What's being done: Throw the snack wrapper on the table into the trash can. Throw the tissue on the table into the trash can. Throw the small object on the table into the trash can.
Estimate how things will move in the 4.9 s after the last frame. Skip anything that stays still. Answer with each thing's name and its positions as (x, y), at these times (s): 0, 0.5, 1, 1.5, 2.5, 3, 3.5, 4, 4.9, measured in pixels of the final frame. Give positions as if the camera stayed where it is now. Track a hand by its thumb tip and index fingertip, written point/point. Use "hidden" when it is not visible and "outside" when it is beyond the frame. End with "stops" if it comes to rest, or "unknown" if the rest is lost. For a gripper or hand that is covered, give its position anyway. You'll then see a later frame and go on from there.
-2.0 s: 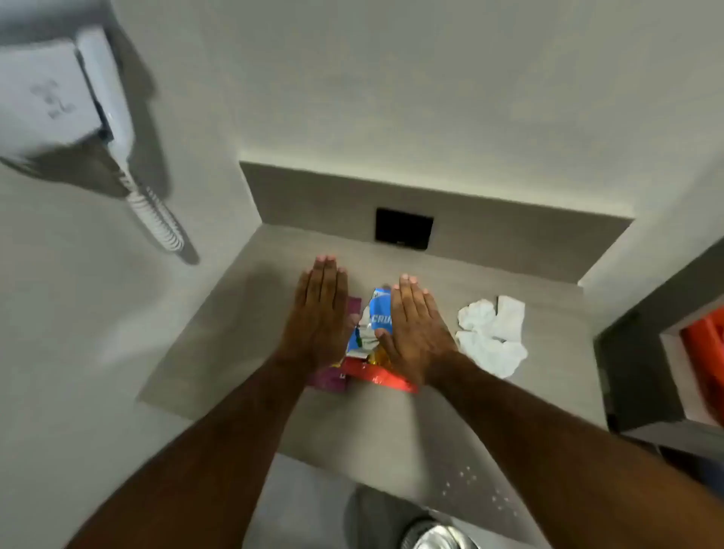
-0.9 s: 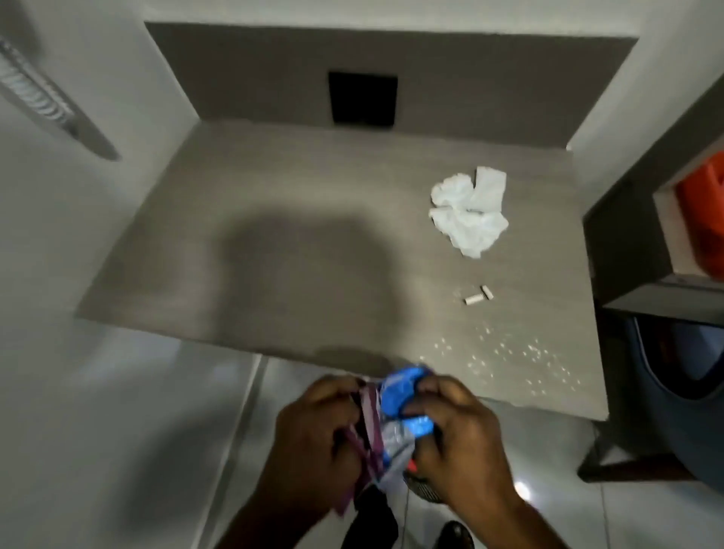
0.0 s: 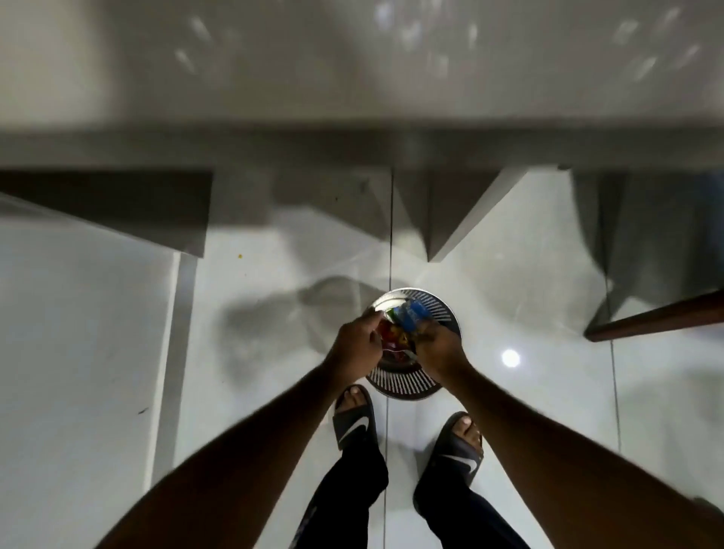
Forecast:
crumpled white tissue: outside outside outside outside (390, 343) hidden hidden hidden hidden
crumpled white tissue: outside outside outside outside (428, 338) (409, 322) stops
small white cigarette butt: outside outside outside outside outside outside outside outside (368, 385)
right hand: (416, 334)/(410, 330) (474, 415)/(430, 266) unknown

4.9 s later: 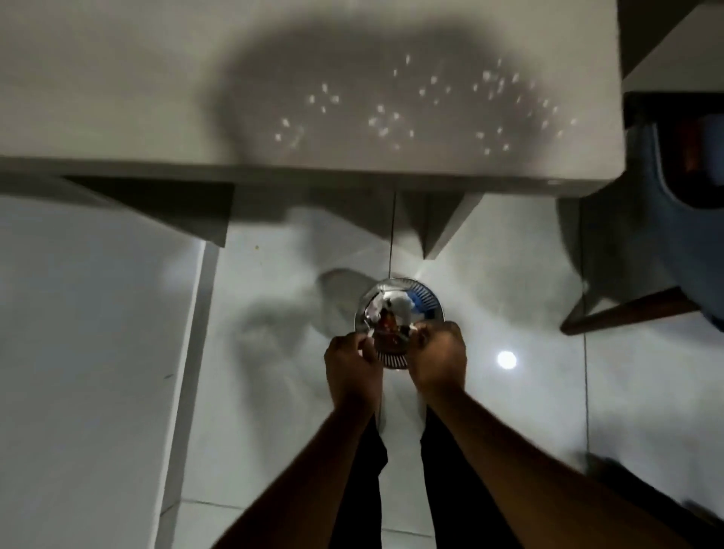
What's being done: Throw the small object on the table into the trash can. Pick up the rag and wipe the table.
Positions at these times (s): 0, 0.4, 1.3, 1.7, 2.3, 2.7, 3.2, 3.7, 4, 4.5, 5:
pink-red rag: outside outside outside outside outside outside (476, 324) (442, 326) (493, 343) hidden (559, 8)
round metal trash can: (398, 323) (398, 323) (398, 323) (398, 323) (398, 323) (398, 323) (398, 323) (399, 317) (389, 323) (388, 296) (393, 301)
scattered white crumbs: (428, 110) (428, 110) (428, 110) (428, 110) (428, 110) (428, 110) (428, 110) (428, 110) (428, 110) (428, 110) (355, 123)
left hand: (365, 343)/(368, 342) (381, 322)/(364, 297) outside outside outside outside (389, 366)/(354, 333) (388, 345)/(386, 344) (364, 379)/(370, 373) (358, 367)/(372, 370) (369, 367)/(371, 359)
right hand: (414, 330)/(416, 333) (421, 321)/(425, 309) unknown

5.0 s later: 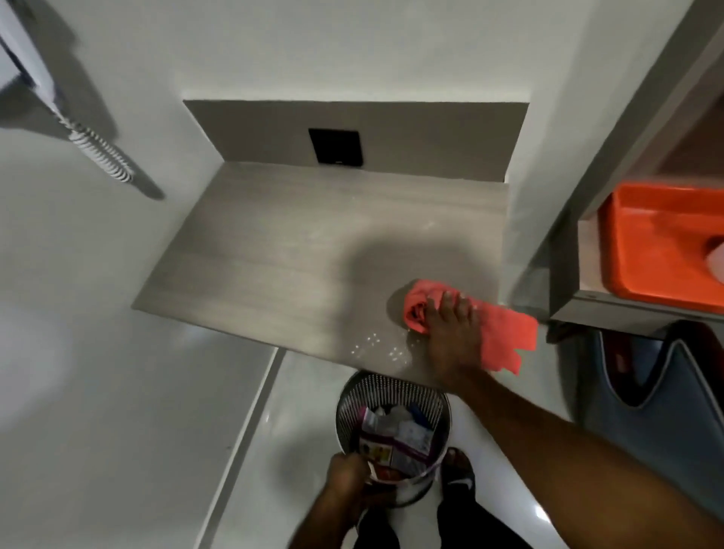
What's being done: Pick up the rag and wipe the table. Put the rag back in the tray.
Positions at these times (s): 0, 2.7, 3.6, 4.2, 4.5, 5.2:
pink-red rag: (469, 325) (383, 428) (435, 463) (458, 503) (561, 467) (690, 246)
round metal trash can: (393, 432) (368, 471) (414, 462) outside outside hidden
left hand: (375, 464)/(377, 461) (353, 494)/(365, 497) (411, 494)/(411, 488) (460, 481)/(460, 490) (591, 459)/(581, 469) (721, 177)/outside
right hand: (418, 334)/(435, 303) (359, 462)/(355, 435) (448, 473)/(435, 447) (472, 513)/(477, 462) (570, 545)/(652, 444) (715, 254)/(723, 236)

